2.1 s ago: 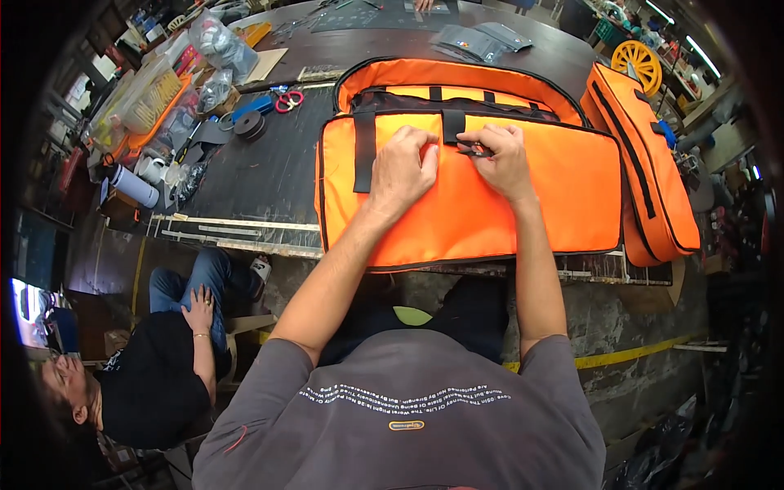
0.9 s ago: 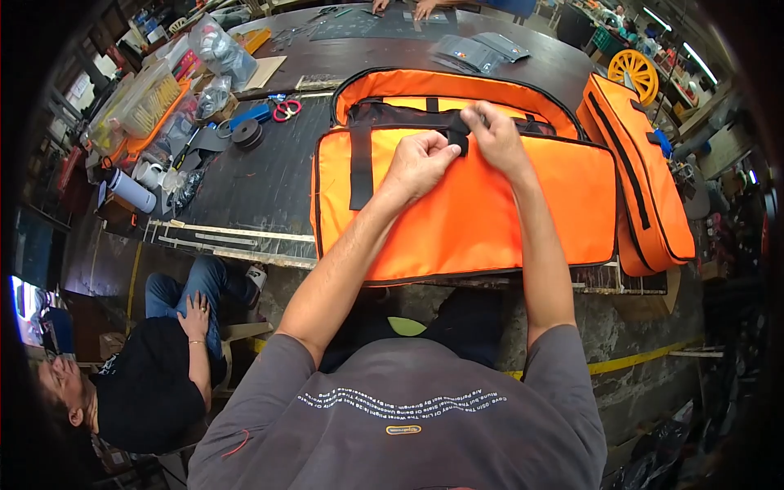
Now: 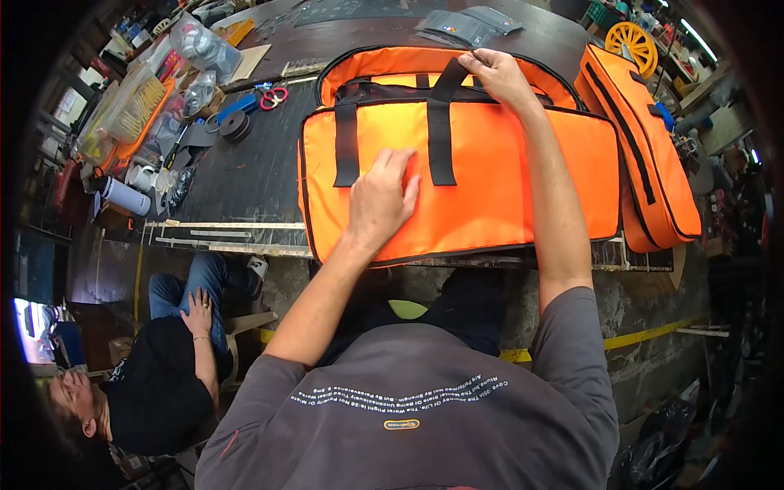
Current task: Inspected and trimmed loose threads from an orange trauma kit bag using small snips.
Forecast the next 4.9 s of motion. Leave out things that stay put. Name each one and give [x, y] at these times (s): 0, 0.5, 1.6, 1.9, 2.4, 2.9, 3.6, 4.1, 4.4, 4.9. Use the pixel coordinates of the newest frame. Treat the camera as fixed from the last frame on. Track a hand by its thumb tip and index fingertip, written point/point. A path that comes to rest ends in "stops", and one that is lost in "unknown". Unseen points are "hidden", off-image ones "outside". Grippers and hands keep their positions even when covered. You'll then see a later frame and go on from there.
small black thread snips: [487, 76] [496, 66] [471, 170] [453, 125] [365, 68] [406, 83] [380, 133] [382, 114] [388, 111] hidden
left hand: [418, 177]/[415, 171] [442, 241]/[445, 221] [395, 106]/[405, 102] [321, 186]/[326, 163] [310, 180]/[316, 163] [342, 111]/[346, 111] [318, 84]/[321, 74] [330, 114]/[331, 100] [315, 160]/[328, 145] [258, 180]/[256, 180]
right hand: [459, 57]/[462, 62] [475, 63]/[473, 71] [456, 162]/[455, 159] [435, 120]/[448, 127] [348, 88]/[361, 87] [373, 75]/[378, 78] [356, 137]/[366, 135] [365, 114]/[377, 130] [375, 114]/[369, 118] [584, 205]/[571, 207]

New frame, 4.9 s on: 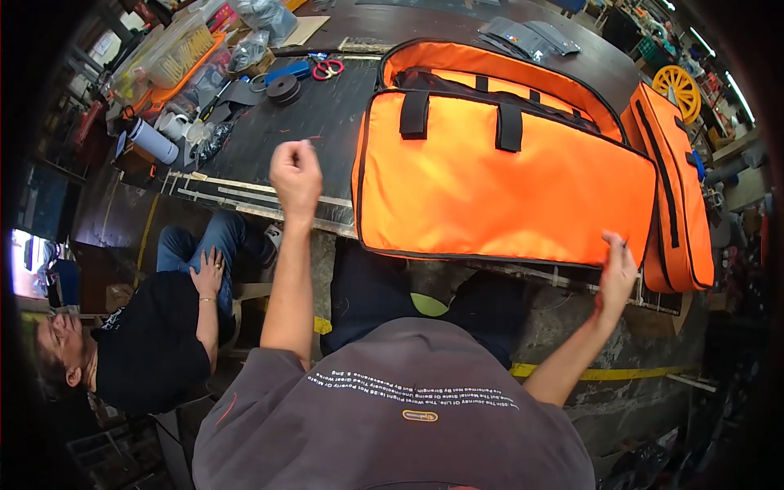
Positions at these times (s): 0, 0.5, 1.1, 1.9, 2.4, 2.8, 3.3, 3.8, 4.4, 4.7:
large orange trauma kit bag: [505, 162] [519, 176] [520, 172] [486, 182] [499, 182] [506, 184] [503, 184] stops
small black thread snips: hidden hidden hidden [604, 297] [603, 296] [610, 256] hidden hidden hidden hidden
left hand: [307, 147]/[304, 147] [336, 166]/[330, 149] [359, 106]/[355, 112] [545, 142]/[552, 141] [567, 166]/[570, 165] [546, 177]/[544, 174] [554, 166]/[548, 163] [545, 172]/[543, 174] stops
right hand: [618, 236]/[606, 236] [640, 278]/[631, 273] [654, 215]/[644, 227] [598, 282]/[600, 288] [598, 280]/[601, 286] [599, 249]/[617, 239] [585, 184]/[589, 174] [579, 186]/[580, 180] stops

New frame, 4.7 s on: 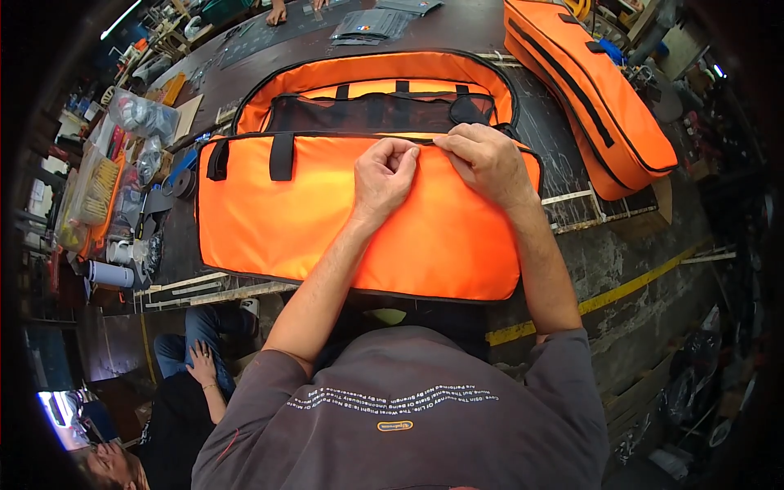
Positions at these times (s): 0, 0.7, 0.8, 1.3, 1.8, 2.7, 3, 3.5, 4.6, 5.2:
left hand: [412, 149]/[413, 152] [414, 149]/[414, 151] [414, 151]/[413, 155] [380, 150]/[377, 145] [432, 170]/[431, 164] [437, 149]/[431, 140] [419, 151]/[414, 151] [419, 146]/[420, 154] [420, 150]/[424, 151] [421, 147]/[423, 147]
right hand: [448, 148]/[443, 140] [446, 147]/[441, 140] [444, 146]/[440, 136] [447, 127]/[462, 122] [440, 134]/[467, 142] [439, 134]/[460, 142] [441, 140]/[460, 144] [464, 149]/[464, 139] [457, 149]/[455, 141] [455, 150]/[452, 142]

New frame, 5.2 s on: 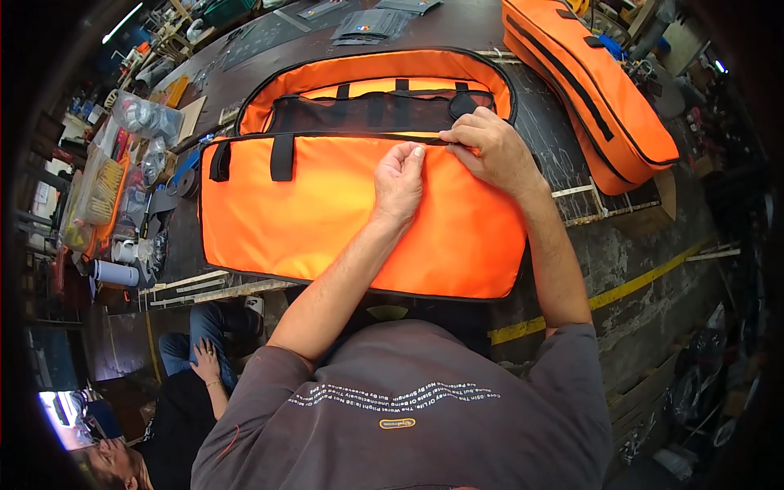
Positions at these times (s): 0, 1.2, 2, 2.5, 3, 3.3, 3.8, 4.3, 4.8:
large orange trauma kit bag: [366, 185] [361, 176] [355, 177] [359, 162] [365, 158] [362, 162] stops
small black thread snips: hidden [559, 183] [492, 284] [484, 253] [487, 239] [483, 243] hidden hidden hidden
left hand: [419, 143]/[421, 144] [423, 270]/[433, 286] [377, 274]/[372, 267] [401, 260]/[394, 246] [441, 245]/[439, 246] [438, 259]/[437, 257] [437, 264]/[434, 260] stops
right hand: [452, 145]/[449, 137] [535, 169]/[548, 186] [476, 274]/[492, 259] [468, 249]/[486, 245] [470, 243]/[490, 235] [470, 256]/[482, 236] [466, 264]/[456, 252] stops

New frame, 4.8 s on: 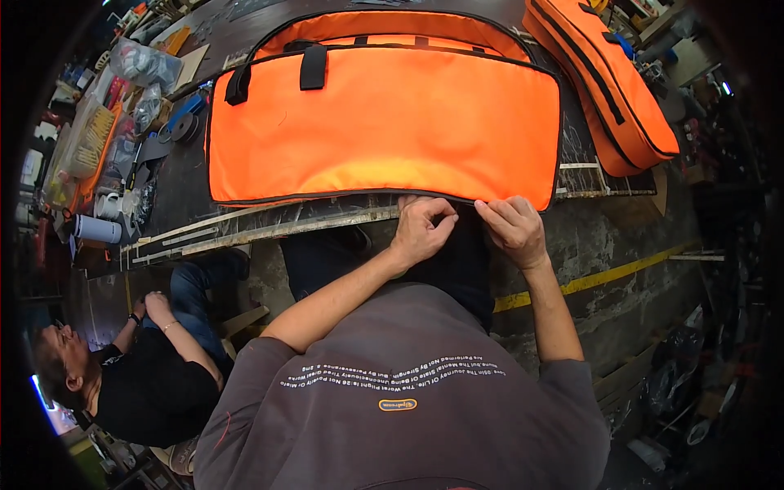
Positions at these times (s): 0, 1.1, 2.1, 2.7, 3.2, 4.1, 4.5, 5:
large orange trauma kit bag: [387, 109] [386, 107] [393, 108] [402, 110] [392, 108] [371, 53] [368, 32] [368, 51]
left hand: [453, 219]/[449, 219] [452, 213]/[447, 213] [430, 221]/[414, 226] [208, 186]/[203, 180] [196, 191]/[224, 170] [199, 121]/[173, 108] [220, 94]/[183, 91] [249, 47]/[242, 48]
right hand: [488, 216]/[479, 201] [484, 210]/[480, 196] [490, 211]/[499, 196] [560, 194]/[557, 200] [551, 192]/[543, 183] [605, 115]/[599, 102] [625, 74]/[616, 50] [349, 37]/[350, 12]

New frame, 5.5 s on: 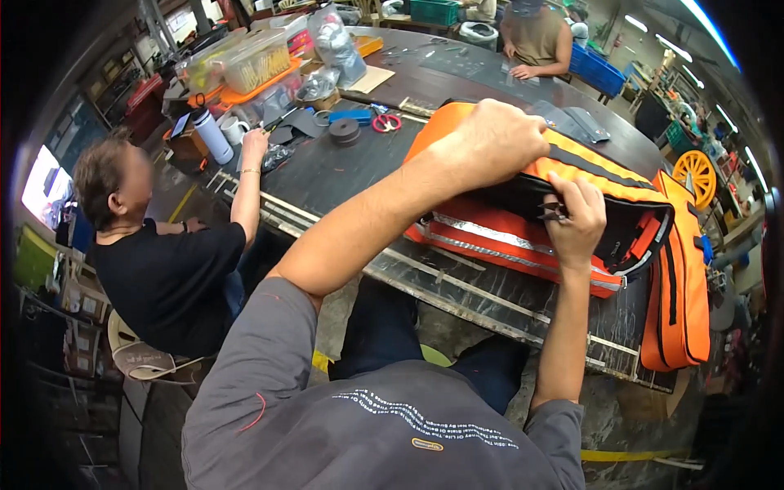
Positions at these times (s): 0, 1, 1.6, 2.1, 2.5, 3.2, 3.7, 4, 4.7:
large orange trauma kit bag: [537, 202] [511, 207] [517, 205] [509, 198] [510, 198] [516, 195] [532, 200] [532, 196] [520, 196]
small black thread snips: [552, 211] [533, 254] [524, 233] [513, 231] [516, 229] [516, 229] [517, 180] [506, 154] [508, 174]
left hand: [518, 153]/[526, 150] [481, 179]/[480, 162] [470, 141]/[464, 138] [470, 156]/[458, 143] [470, 159]/[460, 157] [459, 158]/[456, 152] [454, 177]/[453, 170] [458, 172]/[456, 166] [462, 157]/[468, 144]
right hand: [553, 191]/[555, 177] [527, 225]/[526, 205] [522, 208]/[520, 192] [510, 208]/[506, 188] [511, 208]/[508, 189] [510, 209]/[509, 192] [495, 187]/[514, 157] [492, 162]/[492, 139] [496, 153]/[498, 143]

